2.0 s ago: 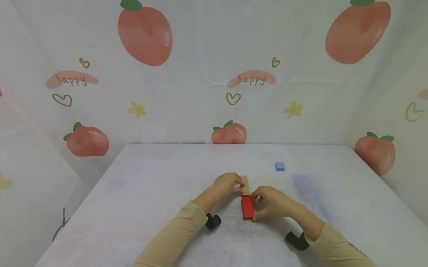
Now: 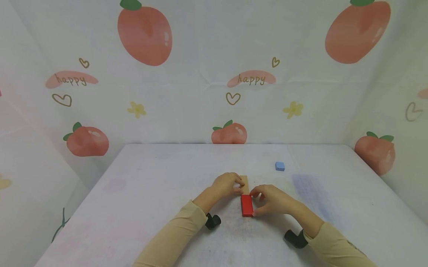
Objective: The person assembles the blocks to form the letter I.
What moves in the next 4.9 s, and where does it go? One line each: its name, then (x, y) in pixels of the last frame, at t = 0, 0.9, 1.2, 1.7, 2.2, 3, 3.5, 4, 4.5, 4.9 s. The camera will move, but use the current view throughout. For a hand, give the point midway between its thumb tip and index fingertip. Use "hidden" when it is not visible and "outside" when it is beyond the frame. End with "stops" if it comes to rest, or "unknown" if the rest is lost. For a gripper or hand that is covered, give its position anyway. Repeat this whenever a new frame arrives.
left hand: (242, 190) (243, 189) (243, 189) (243, 201) stops
right hand: (250, 208) (255, 203) (262, 192) (280, 176) (285, 168) (284, 168) (283, 168) (283, 169) (281, 168) (279, 168)

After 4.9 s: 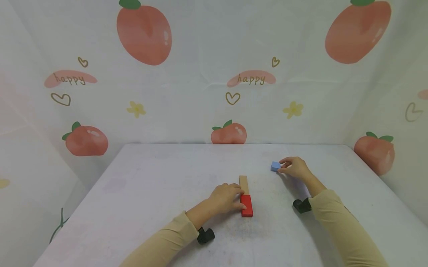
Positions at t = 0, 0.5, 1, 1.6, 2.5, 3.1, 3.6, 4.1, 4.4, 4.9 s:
small light blue cube: (276, 166) (272, 167) (267, 168) (260, 168) (254, 169) (250, 170) (248, 170) (247, 169) (245, 169) (243, 169)
right hand: (279, 168) (276, 168) (270, 169) (263, 170) (256, 170) (253, 171) (251, 170) (249, 170) (247, 169) (245, 169)

